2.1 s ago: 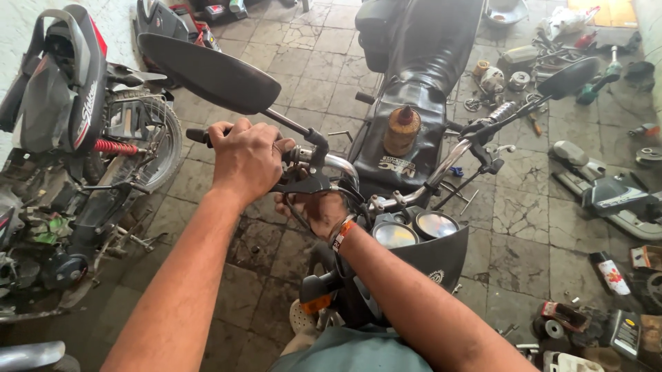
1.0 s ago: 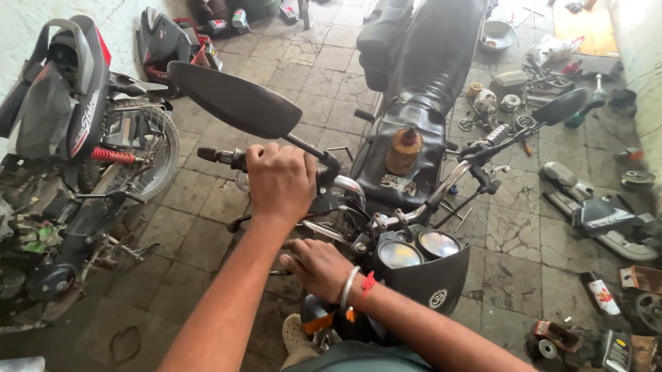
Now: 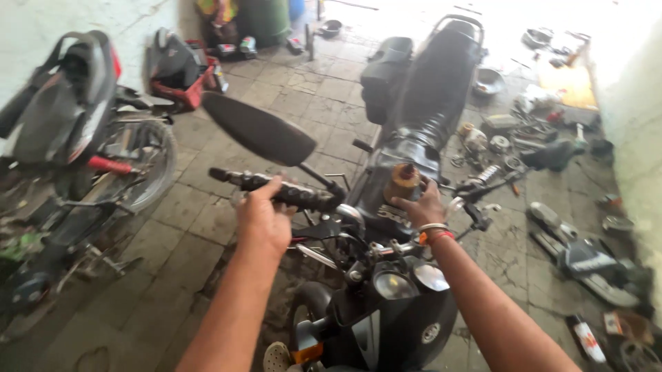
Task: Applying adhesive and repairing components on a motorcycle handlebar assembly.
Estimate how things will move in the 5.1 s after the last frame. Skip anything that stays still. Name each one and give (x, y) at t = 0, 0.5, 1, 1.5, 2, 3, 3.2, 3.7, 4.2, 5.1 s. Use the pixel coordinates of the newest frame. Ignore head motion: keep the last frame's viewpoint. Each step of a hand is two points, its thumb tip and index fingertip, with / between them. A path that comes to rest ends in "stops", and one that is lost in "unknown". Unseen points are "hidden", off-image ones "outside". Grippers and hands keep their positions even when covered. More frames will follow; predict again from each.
yellow bottle with red nozzle: (403, 184) (380, 152) (230, 136) (226, 140) (227, 141) (225, 141) (223, 140) (311, 165) (376, 183) (403, 240)
left hand: (277, 176)/(270, 176) (280, 164)/(270, 175) (289, 176)/(281, 175) (288, 174)/(275, 174) (289, 173)/(281, 179) (293, 187)/(280, 174) (293, 184)/(283, 175) (275, 177)/(275, 178) (267, 183)/(264, 177) (262, 180)/(262, 180)
right hand: (396, 199)/(423, 179) (367, 165)/(392, 141) (251, 128)/(223, 102) (242, 135)/(222, 100) (250, 133)/(224, 105) (250, 136)/(217, 126) (247, 136)/(215, 127) (285, 132)/(281, 105) (368, 201)/(389, 168) (392, 258)/(415, 227)

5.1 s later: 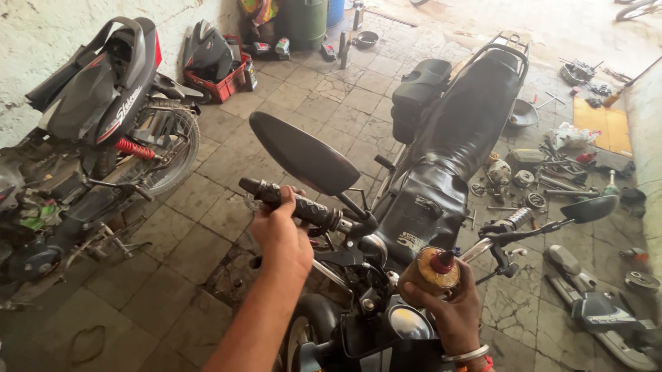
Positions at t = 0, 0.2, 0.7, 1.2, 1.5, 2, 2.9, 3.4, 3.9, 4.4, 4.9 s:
yellow bottle with red nozzle: (430, 274) (432, 274) (431, 273) (430, 273) (431, 272) (430, 271) (424, 265) (416, 263) (369, 225) (365, 221) (361, 216)
black throttle grip: (297, 206) (296, 204) (299, 208) (298, 206) (295, 208) (292, 209) (299, 181) (305, 169) (339, 143) (351, 154) (381, 169)
chrome motorcycle handlebar with mirrors: (409, 281) (411, 280) (410, 281) (410, 281) (408, 279) (409, 280) (398, 266) (402, 279) (371, 267) (377, 291) (379, 295)
left hand: (290, 191)/(289, 190) (288, 188)/(286, 190) (288, 177)/(293, 178) (286, 176)/(291, 178) (286, 194)/(281, 194) (284, 198)/(281, 197) (294, 159)/(292, 162) (301, 141)/(304, 149) (341, 129)/(339, 131) (362, 129)/(355, 139) (396, 152)/(390, 155)
right hand: (412, 287)/(438, 258) (411, 288)/(437, 258) (409, 288)/(435, 259) (410, 287)/(436, 260) (410, 286)/(437, 258) (407, 284)/(433, 257) (394, 270)/(439, 255) (390, 266)/(432, 251) (345, 218)/(393, 221) (338, 215)/(387, 217) (336, 209)/(383, 214)

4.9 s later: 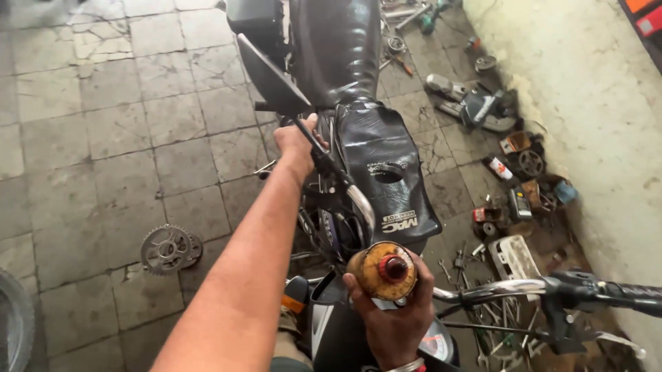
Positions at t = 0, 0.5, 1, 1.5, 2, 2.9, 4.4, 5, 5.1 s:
yellow bottle with red nozzle: (383, 271) (365, 260) (422, 210) (388, 158) (381, 158) (382, 160) stops
black throttle grip: (308, 145) (330, 144) (333, 139) (330, 137) (329, 136) stops
left hand: (313, 114)/(308, 123) (328, 119)/(336, 136) (335, 132)/(344, 142) (333, 132)/(345, 144) (333, 132)/(346, 144) (333, 131)/(351, 144) (333, 149)/(331, 158) stops
right hand: (347, 278)/(404, 252) (332, 261)/(384, 246) (384, 221)/(435, 192) (391, 155)/(386, 136) (389, 153)/(379, 140) (387, 157)/(382, 143) (394, 171)/(385, 143) (395, 164)/(386, 145) (393, 164)/(386, 145)

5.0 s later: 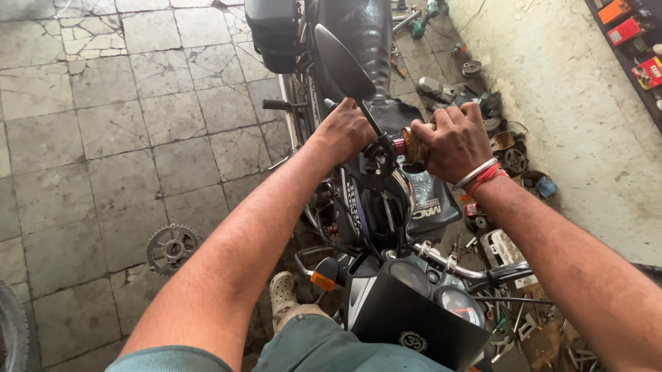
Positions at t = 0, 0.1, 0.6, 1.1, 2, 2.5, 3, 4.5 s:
yellow bottle with red nozzle: (416, 146) (415, 145) (440, 152) (473, 212) (486, 283) (481, 281) (485, 282) (488, 281)
left hand: (358, 139)/(356, 146) (357, 139)/(357, 146) (353, 148)/(368, 132) (344, 148)/(357, 145) (361, 140)/(369, 133) (363, 144)/(369, 135) (361, 138)/(373, 127) (363, 142)/(374, 130)
right hand: (425, 144)/(417, 127) (424, 144)/(417, 126) (421, 164)/(446, 141) (445, 225)/(486, 199) (459, 288)/(509, 271) (456, 286)/(509, 273) (458, 286)/(513, 273) (462, 284)/(512, 274)

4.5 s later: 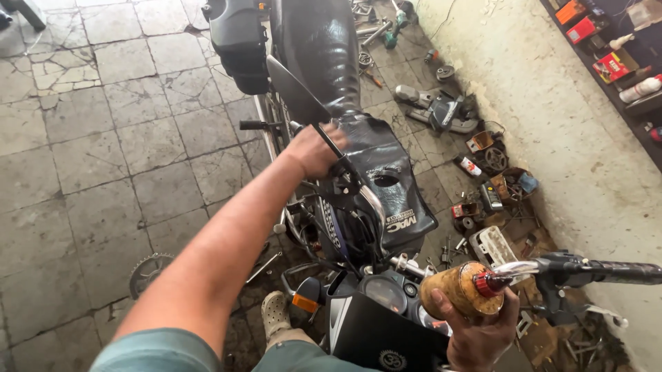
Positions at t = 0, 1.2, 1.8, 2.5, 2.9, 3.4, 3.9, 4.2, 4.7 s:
yellow bottle with red nozzle: (463, 290) (458, 291) (458, 291) (461, 287) (461, 284) (414, 173) (390, 146) stops
black throttle grip: (323, 151) (314, 146) (313, 138) (326, 140) (322, 135) (326, 144) stops
chrome motorcycle handlebar with mirrors: (414, 269) (410, 267) (410, 265) (417, 262) (419, 255) stops
left hand: (331, 160)/(340, 147) (321, 160)/(331, 148) (316, 158)/(327, 137) (328, 154)/(344, 131) (322, 156)/(336, 139) (329, 163)/(341, 153) stops
right hand: (439, 296)/(486, 281) (432, 295)/(480, 281) (426, 296)/(475, 278) (430, 295)/(480, 271) (431, 292)/(478, 267) (408, 185)/(425, 155) (394, 148)/(392, 135) (394, 144)/(394, 137) (393, 147)/(397, 142)

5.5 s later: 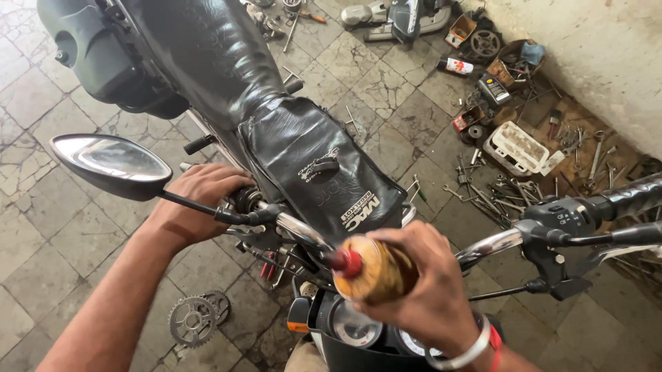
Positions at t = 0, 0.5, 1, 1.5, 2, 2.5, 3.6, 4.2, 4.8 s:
yellow bottle with red nozzle: (374, 270) (387, 303) (386, 312) (394, 306) (394, 301) (401, 299) (402, 299) (406, 302) (409, 300)
black throttle grip: (228, 189) (230, 191) (234, 187) (234, 185) (226, 187) (225, 186) (229, 181) (218, 185) (210, 181)
left hand: (230, 212)/(247, 181) (242, 207)/(255, 184) (253, 208)/(263, 182) (250, 201)/(263, 175) (246, 201)/(251, 172) (248, 196)/(252, 171) (255, 201)/(257, 175) (234, 217)/(238, 185) (236, 225)/(248, 233)
right hand: (355, 302)/(370, 240) (371, 342)/(389, 274) (371, 355)/(386, 285) (374, 348)/(396, 276) (372, 340)/(396, 272) (377, 335)/(403, 272) (378, 333)/(403, 272) (379, 333)/(411, 275) (381, 332)/(413, 276)

